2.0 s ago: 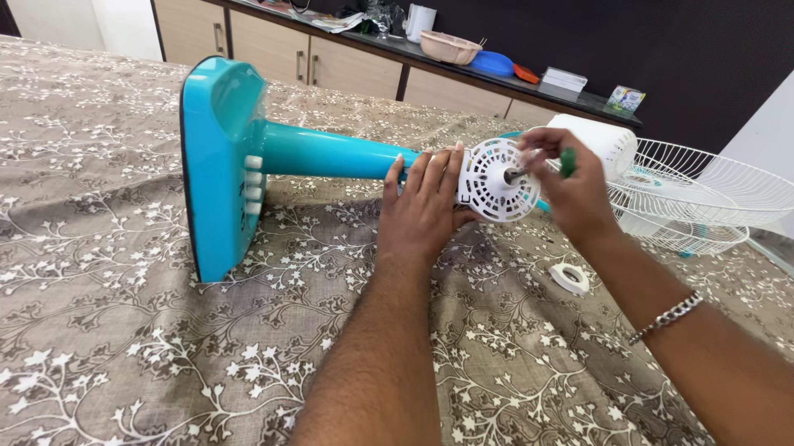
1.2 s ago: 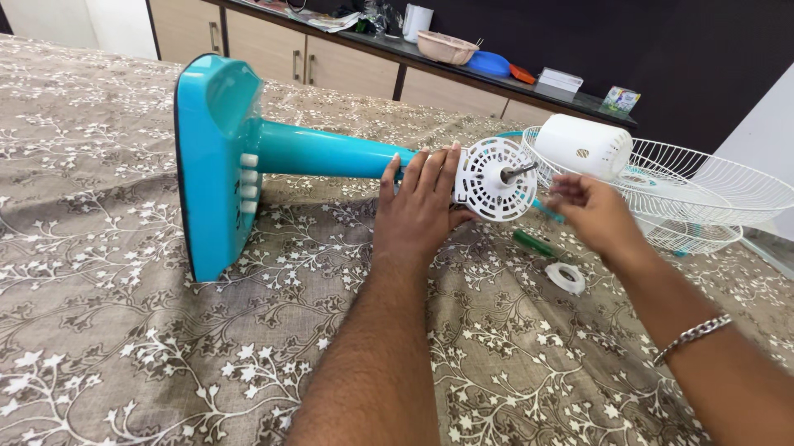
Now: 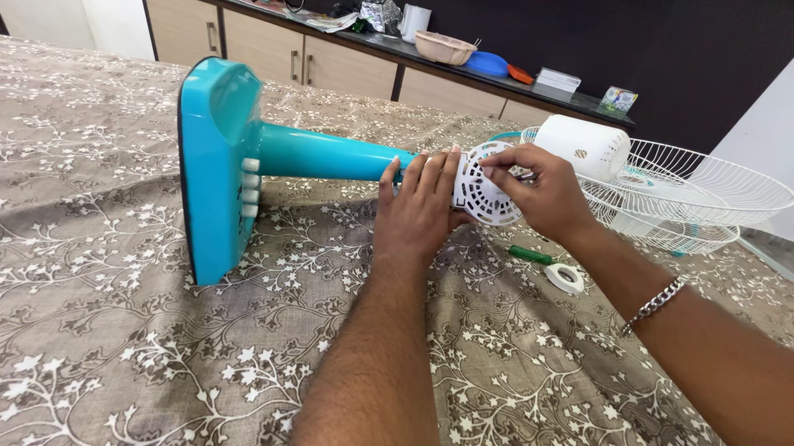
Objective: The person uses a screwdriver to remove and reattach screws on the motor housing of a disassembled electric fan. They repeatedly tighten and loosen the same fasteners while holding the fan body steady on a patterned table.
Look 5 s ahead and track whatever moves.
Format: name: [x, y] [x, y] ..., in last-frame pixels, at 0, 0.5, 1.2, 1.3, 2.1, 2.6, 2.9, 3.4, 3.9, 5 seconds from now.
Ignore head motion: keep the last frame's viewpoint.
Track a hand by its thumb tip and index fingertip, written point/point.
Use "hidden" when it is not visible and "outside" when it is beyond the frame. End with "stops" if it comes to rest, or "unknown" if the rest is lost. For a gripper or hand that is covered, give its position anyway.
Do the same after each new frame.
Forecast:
right hand: [490, 172]/[484, 163] [488, 186]/[478, 175] [483, 191]/[491, 179] [484, 192]/[493, 180] [482, 193]/[491, 185] [482, 195]/[489, 183] [485, 199]/[486, 185] [484, 191]/[496, 178] [485, 194]/[497, 178] [489, 202]/[487, 186]

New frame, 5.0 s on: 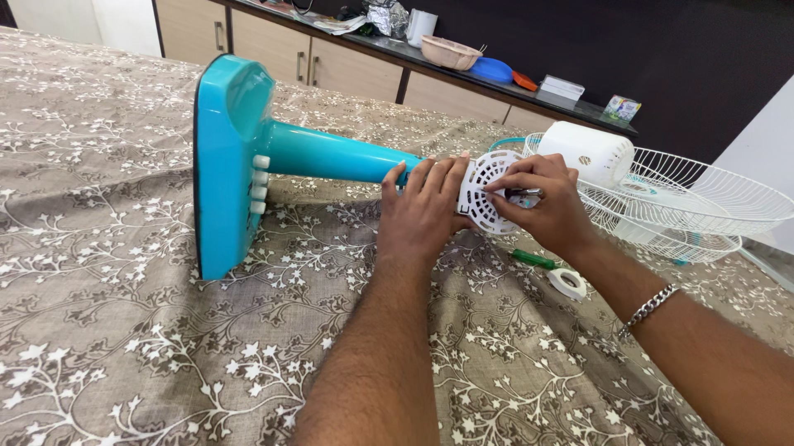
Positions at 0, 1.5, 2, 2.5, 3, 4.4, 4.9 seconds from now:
green-handled screwdriver: [536, 260] [536, 260] [536, 260] [536, 260] [536, 260] [526, 260] [596, 172]
right hand: [493, 206]/[492, 190] [491, 206]/[498, 195] [492, 203]/[496, 190] [489, 202]/[497, 190] [487, 206]/[499, 195] [531, 266]/[528, 254] [593, 179]/[596, 167]

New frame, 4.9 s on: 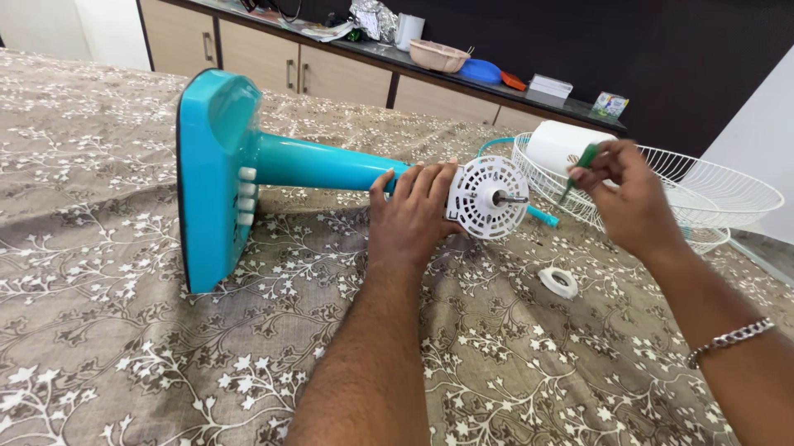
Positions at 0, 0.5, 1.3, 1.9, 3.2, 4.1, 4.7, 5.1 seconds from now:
green-handled screwdriver: [579, 167] [545, 180] [525, 194] [519, 196] [512, 184] [499, 184] [493, 196] [499, 192]
right hand: [578, 174]/[581, 161] [537, 182]/[547, 166] [512, 197]/[540, 186] [506, 197]/[534, 186] [501, 189]/[507, 164] [500, 190]/[502, 157] [496, 203]/[498, 187] [501, 203]/[501, 177]

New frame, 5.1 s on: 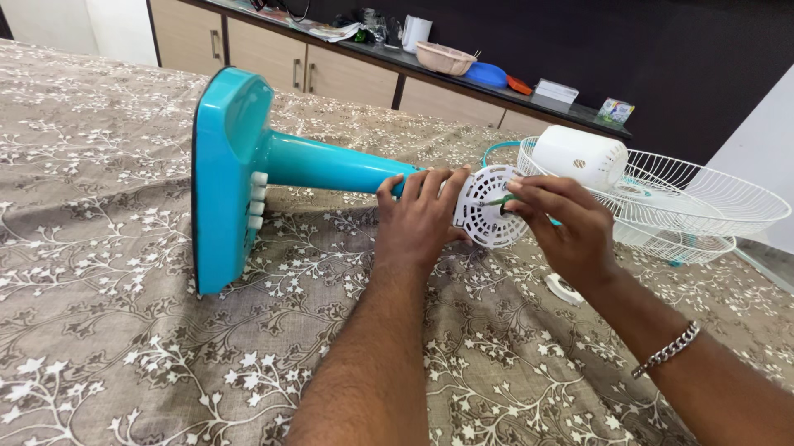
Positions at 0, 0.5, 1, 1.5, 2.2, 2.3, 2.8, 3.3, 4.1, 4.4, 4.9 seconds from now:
teal table fan body with motor: [306, 161] [306, 161] [306, 163] [305, 162] [307, 162] [307, 162] [306, 163] [313, 164] [311, 162] [334, 129] [373, 118]
green-handled screwdriver: [511, 199] [509, 199] [600, 123] hidden hidden hidden hidden [719, 39] [545, 219] [550, 241] [508, 254]
left hand: [467, 251]/[462, 170] [464, 247]/[462, 168] [461, 250]/[461, 171] [462, 247]/[461, 170] [462, 249]/[462, 172] [461, 249]/[463, 172] [450, 251]/[462, 180] [480, 246]/[464, 177] [405, 164]/[363, 195] [407, 158]/[382, 166] [434, 135]/[419, 154]
right hand: [511, 210]/[512, 184] [517, 208]/[513, 183] [599, 118]/[611, 114] [641, 63]/[651, 63] [671, 20]/[671, 23] [671, 21]/[668, 24] [679, 28]/[669, 32] [690, 44]/[670, 51] [515, 237]/[520, 220] [508, 258]/[520, 243] [462, 268]/[474, 251]

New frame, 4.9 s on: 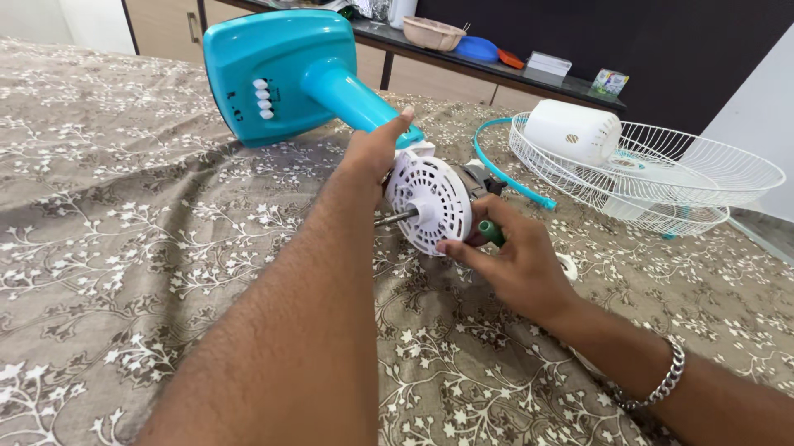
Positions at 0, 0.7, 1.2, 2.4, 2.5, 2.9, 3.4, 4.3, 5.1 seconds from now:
teal table fan body with motor: [341, 95] [275, 85] [274, 96] [322, 41] [306, 48] [297, 56] [322, 55] [265, 146] [260, 178]
green-handled screwdriver: [490, 232] [509, 201] [500, 213] [520, 180] [512, 189] [522, 185] [520, 190] [512, 216] [553, 203]
left hand: [409, 110]/[397, 131] [376, 75]/[339, 124] [378, 96]/[346, 113] [379, 73]/[371, 73] [362, 83]/[356, 79] [350, 90]/[344, 61] [377, 98]/[369, 76] [363, 163]/[337, 148] [455, 242]/[438, 227]
right hand: [443, 249]/[455, 230] [475, 215]/[488, 201] [473, 225]/[487, 208] [494, 186]/[497, 154] [491, 199]/[498, 158] [500, 195]/[491, 181] [499, 209]/[489, 174] [491, 240]/[477, 215] [538, 215]/[539, 205]

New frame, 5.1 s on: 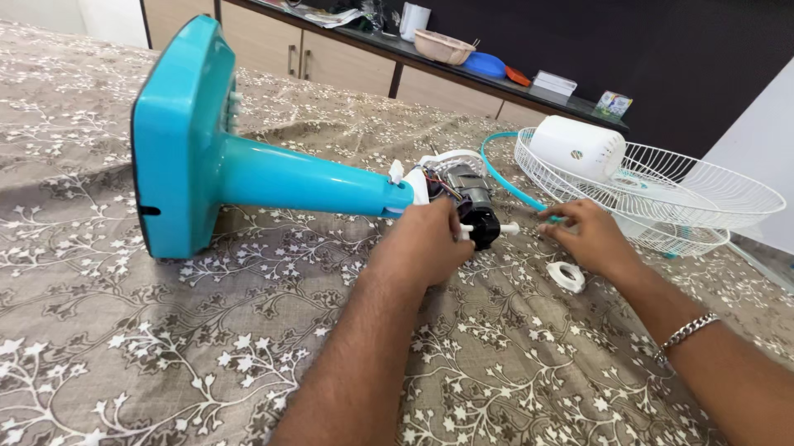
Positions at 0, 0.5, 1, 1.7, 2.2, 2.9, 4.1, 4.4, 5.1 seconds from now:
green-handled screwdriver: [558, 221] [553, 226] [552, 231] hidden hidden [547, 230] [564, 245] stops
left hand: [464, 250]/[447, 235] [466, 247]/[461, 207] [487, 248]/[466, 200] [490, 192]/[461, 174] [490, 205]/[466, 177] [484, 210]/[461, 180] stops
right hand: [543, 231]/[544, 222] [536, 237]/[541, 236] [535, 215]/[522, 207] [533, 242]/[527, 238] [534, 239]/[532, 238] [547, 247]/[545, 243] [495, 177]/[491, 170] [492, 174]/[483, 170] [484, 181]/[477, 167]

